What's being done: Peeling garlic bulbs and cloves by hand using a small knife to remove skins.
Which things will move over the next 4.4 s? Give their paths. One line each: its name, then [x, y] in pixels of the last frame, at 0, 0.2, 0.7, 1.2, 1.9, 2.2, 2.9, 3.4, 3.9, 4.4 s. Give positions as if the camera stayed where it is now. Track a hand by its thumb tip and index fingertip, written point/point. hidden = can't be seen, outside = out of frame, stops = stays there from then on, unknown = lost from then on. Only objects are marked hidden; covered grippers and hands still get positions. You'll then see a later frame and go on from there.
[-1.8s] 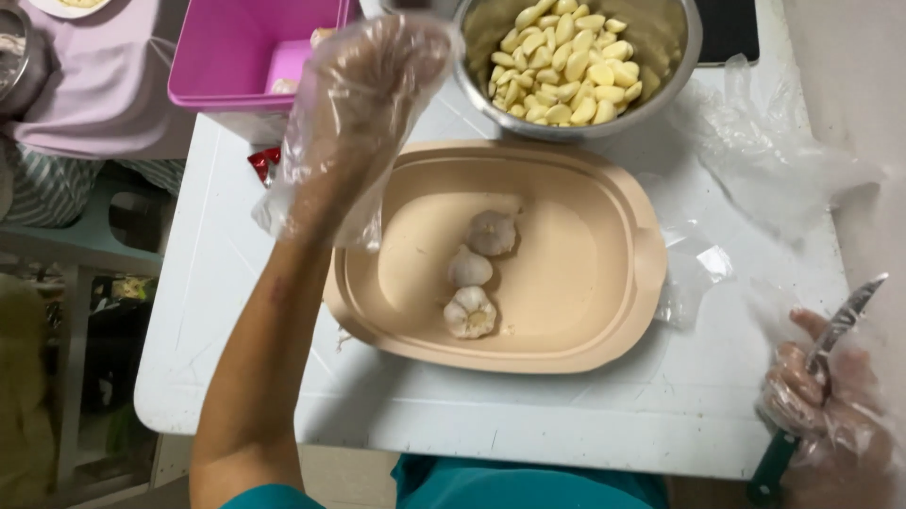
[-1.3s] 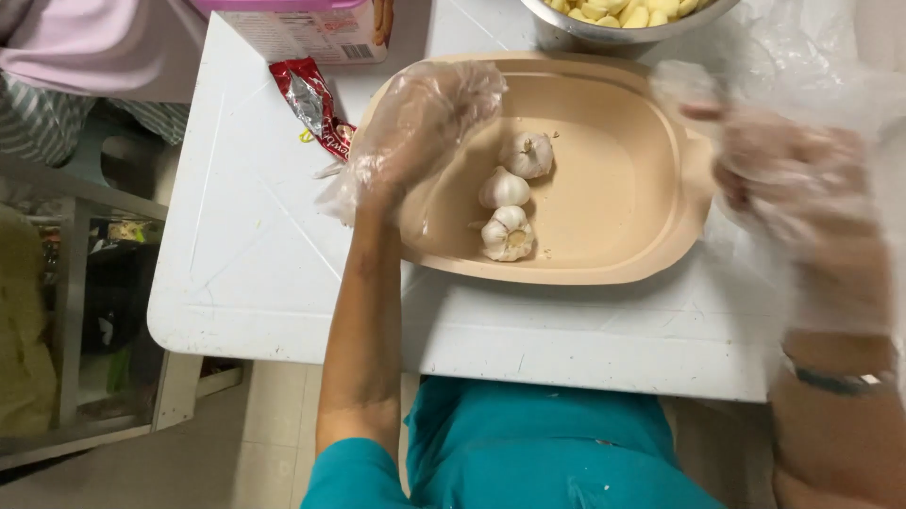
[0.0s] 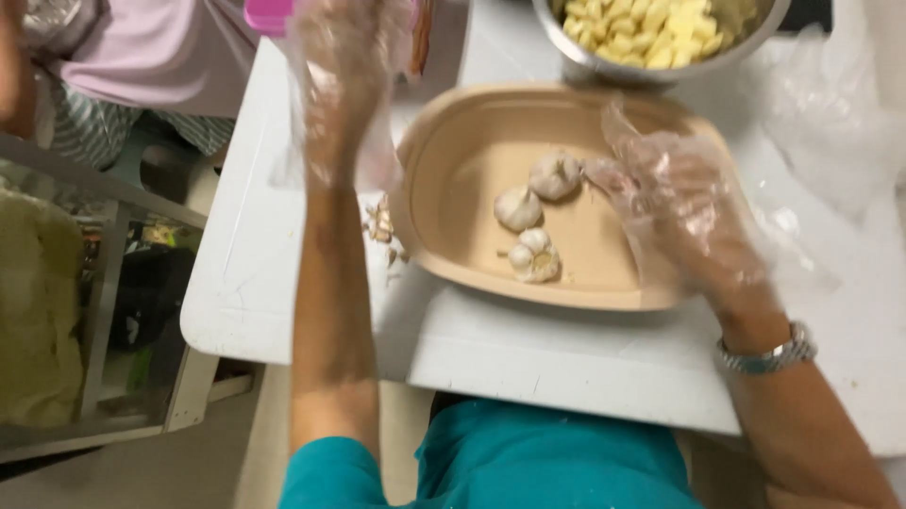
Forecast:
small knife with green handle: [623, 188] [628, 177] [646, 159] [663, 171] [757, 179] stops
whole white garlic bulb: hidden hidden hidden [521, 14] [588, 135] [619, 149] [608, 165] [571, 175] [550, 181] [562, 167]
left hand: [351, 27]/outside outside [383, 46]/[380, 45] [537, 3]/outside [607, 145]/[626, 98] [622, 163]/[646, 119] [630, 179]/[631, 121] [599, 193]/[600, 147] [606, 149]/[596, 154] [610, 145]/[601, 138]
right hand: [648, 144]/[626, 118] [754, 246]/[653, 184] [771, 221]/[673, 159] [645, 193]/[668, 114] [607, 163]/[615, 116] [615, 171]/[592, 134] [639, 205]/[619, 145] [615, 242]/[632, 192] [635, 211]/[601, 213] [621, 191]/[603, 177]

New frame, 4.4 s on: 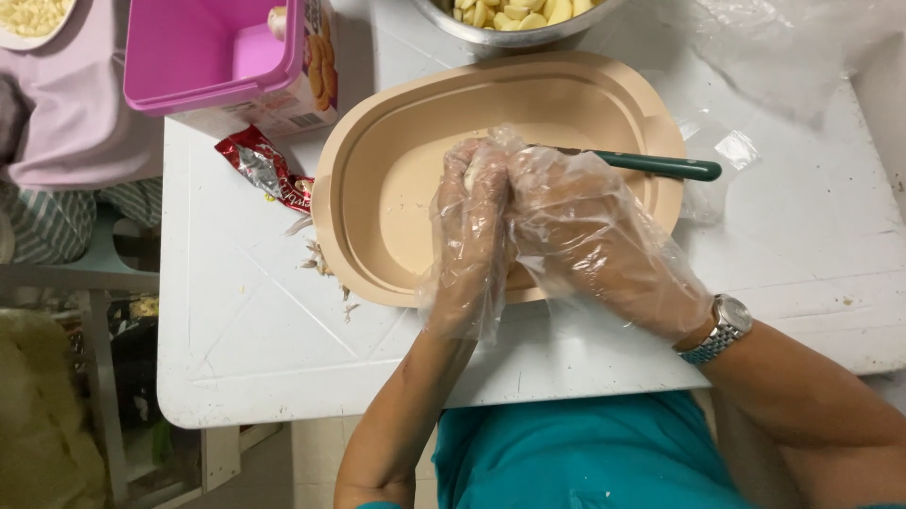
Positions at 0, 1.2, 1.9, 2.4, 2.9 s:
left hand: [510, 155]/[507, 143] [502, 157]/[499, 157] [439, 167]/[504, 134] [504, 166]/[508, 150] [519, 244]/[515, 205]
right hand: [560, 178]/[534, 172] [508, 219]/[507, 183] [511, 169]/[512, 155] [468, 250]/[471, 141] [501, 251]/[513, 170]

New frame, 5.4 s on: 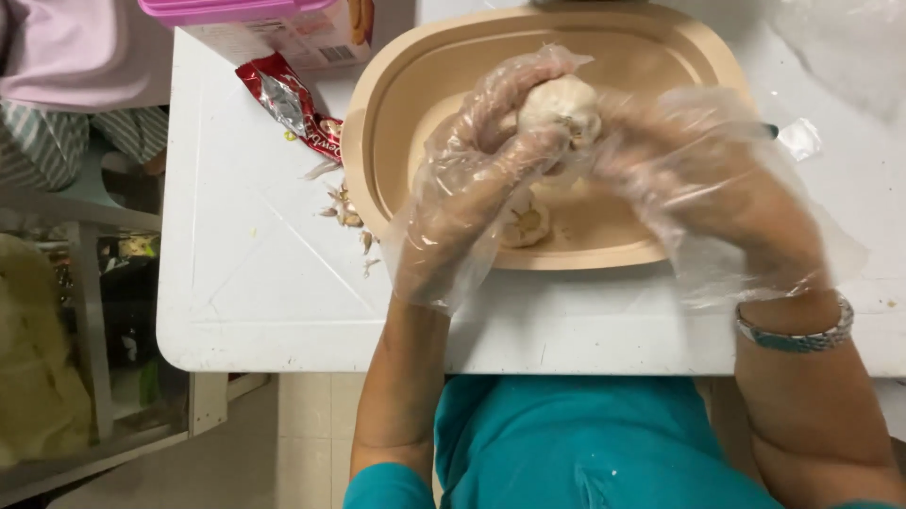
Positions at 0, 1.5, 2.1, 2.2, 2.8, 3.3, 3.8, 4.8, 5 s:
small knife with green handle: [767, 131] [611, 114] [697, 117] [697, 128] [678, 96] [692, 91] [661, 102] [610, 129] [608, 137]
whole white garlic bulb: [559, 113] [551, 105] [556, 113] [558, 108] [560, 106] [578, 107] [573, 117] [580, 105] [582, 116]
left hand: [556, 138]/[565, 71] [547, 125]/[558, 53] [534, 122]/[556, 55] [542, 119]/[560, 51] [539, 114]/[567, 58] [558, 108]/[587, 52] [552, 106]/[578, 68] [603, 110]/[607, 69] [601, 120]/[614, 82]
right hand: [625, 188]/[615, 143] [634, 152]/[622, 108] [728, 160]/[703, 96] [730, 159]/[707, 106] [741, 163]/[730, 94] [725, 137]/[685, 90] [666, 170]/[677, 86] [687, 168]/[654, 178] [618, 231]/[623, 175]

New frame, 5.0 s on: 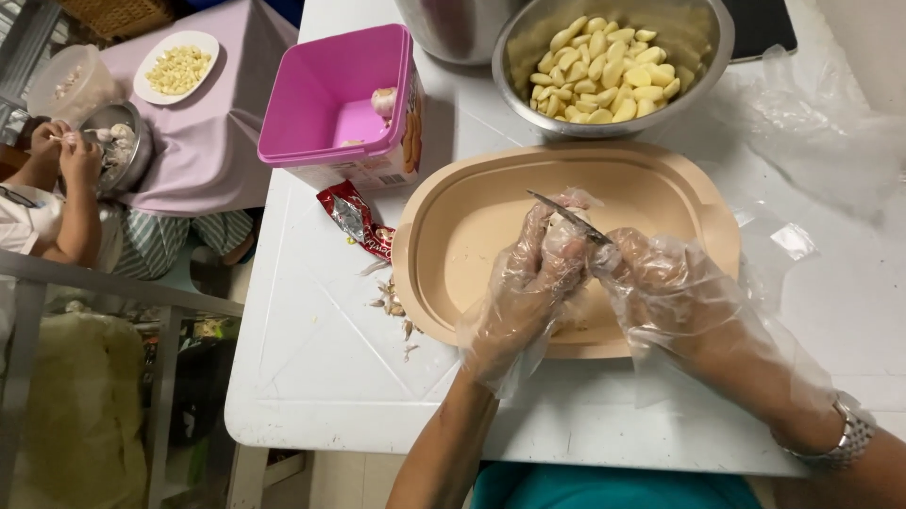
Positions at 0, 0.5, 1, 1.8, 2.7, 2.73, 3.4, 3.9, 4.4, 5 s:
small knife with green handle: [602, 240] [652, 253] [649, 273] [656, 275] [641, 275] [641, 274] [627, 256] [627, 254] [695, 273] [687, 267]
whole white garlic bulb: [566, 232] [580, 261] [574, 256] [579, 251] [568, 257] [570, 256] [561, 253] stops
left hand: [578, 236]/[590, 208] [607, 288]/[602, 224] [609, 276]/[599, 218] [614, 289]/[591, 213] [607, 278]/[584, 219] [608, 276]/[585, 219] [591, 272]/[583, 233] [587, 264]/[574, 207] [574, 267]/[568, 192] [566, 260]/[578, 205]
right hand: [625, 317]/[624, 269] [664, 282]/[638, 284] [671, 284]/[634, 274] [695, 290]/[643, 279] [664, 335]/[645, 283] [664, 326]/[643, 282] [645, 257]/[640, 241] [652, 309]/[636, 268] [817, 310]/[763, 305] [784, 288]/[748, 282]

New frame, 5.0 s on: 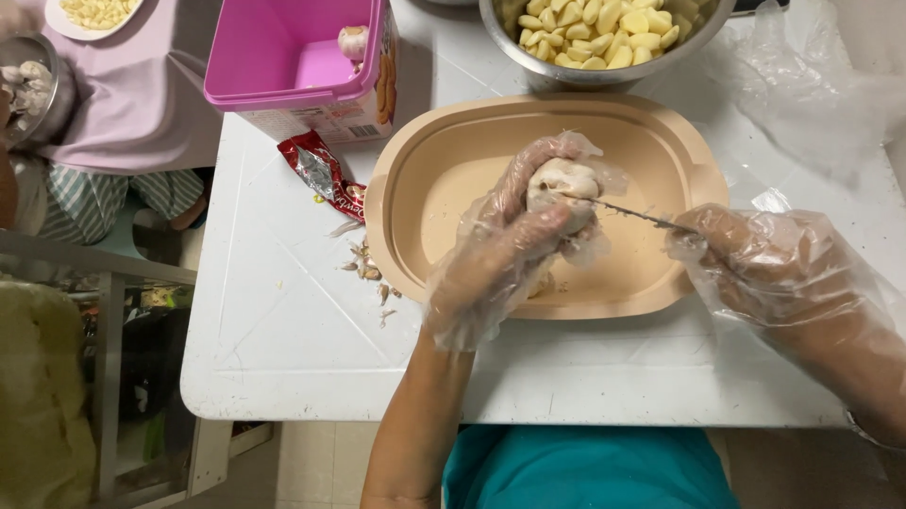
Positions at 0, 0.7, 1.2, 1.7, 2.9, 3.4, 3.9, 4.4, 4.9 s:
small knife with green handle: [672, 226] [673, 243] [664, 250] [647, 259] [620, 232] [622, 235] [614, 213] [607, 198] [643, 176]
whole white garlic bulb: [563, 194] [565, 205] [563, 207] [549, 203] [576, 212] [569, 211] [564, 201] [564, 195] [551, 181]
left hand: [572, 207]/[581, 150] [545, 188]/[587, 158] [538, 188]/[591, 168] [529, 180]/[574, 170] [611, 235]/[604, 178] [591, 248]/[590, 181] [596, 215]/[581, 159] [593, 199]/[573, 152] [549, 190]/[557, 132]
right hand: [765, 247]/[733, 241] [716, 277]/[680, 248] [686, 289]/[668, 250] [691, 298]/[658, 283] [693, 249]/[653, 258] [617, 250]/[620, 250] [649, 246]/[618, 224] [606, 269]/[613, 202] [643, 223]/[626, 223]

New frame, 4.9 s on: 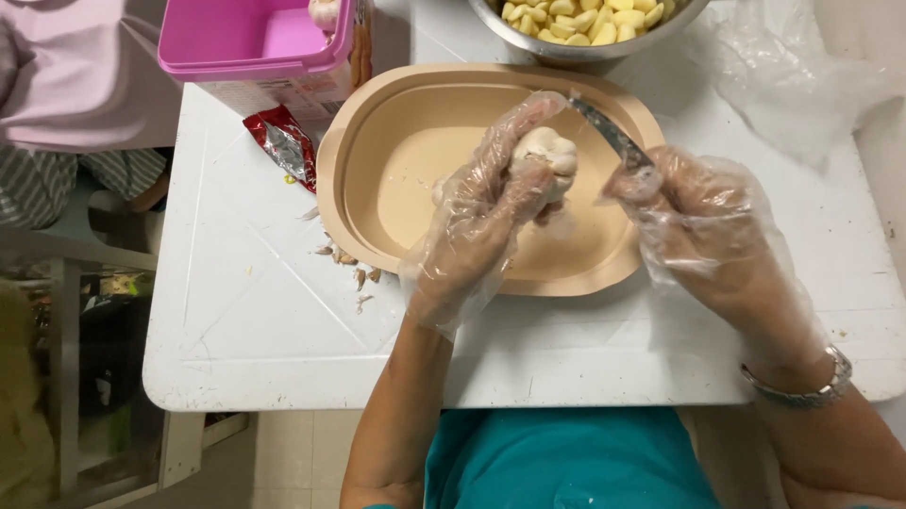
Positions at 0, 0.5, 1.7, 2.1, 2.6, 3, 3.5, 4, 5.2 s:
small knife with green handle: [637, 158] [597, 146] [628, 135] [623, 138] [597, 158] [605, 139] [604, 132] [622, 189] [604, 194]
whole white garlic bulb: [545, 161] [566, 176] [575, 180] [548, 151] [568, 182] [578, 173] [579, 162] [536, 145] [535, 149]
small unpeeled garlic clove piece: hidden hidden [625, 166] [623, 170] [586, 142] [553, 117] [553, 117] hidden hidden
left hand: [544, 171]/[551, 109] [548, 189]/[547, 129] [562, 176]/[571, 140] [528, 156]/[550, 112] [560, 189]/[549, 149] [581, 182]/[576, 146] [570, 173]/[574, 135] [510, 147]/[529, 129] [557, 170]/[543, 121]
right hand: [636, 207]/[618, 207] [573, 207]/[562, 161] [642, 182]/[631, 185] [643, 209]/[612, 165] [608, 248]/[607, 170] [608, 241]/[643, 146] [600, 198]/[585, 150] [621, 232]/[600, 193] [627, 246]/[595, 218]

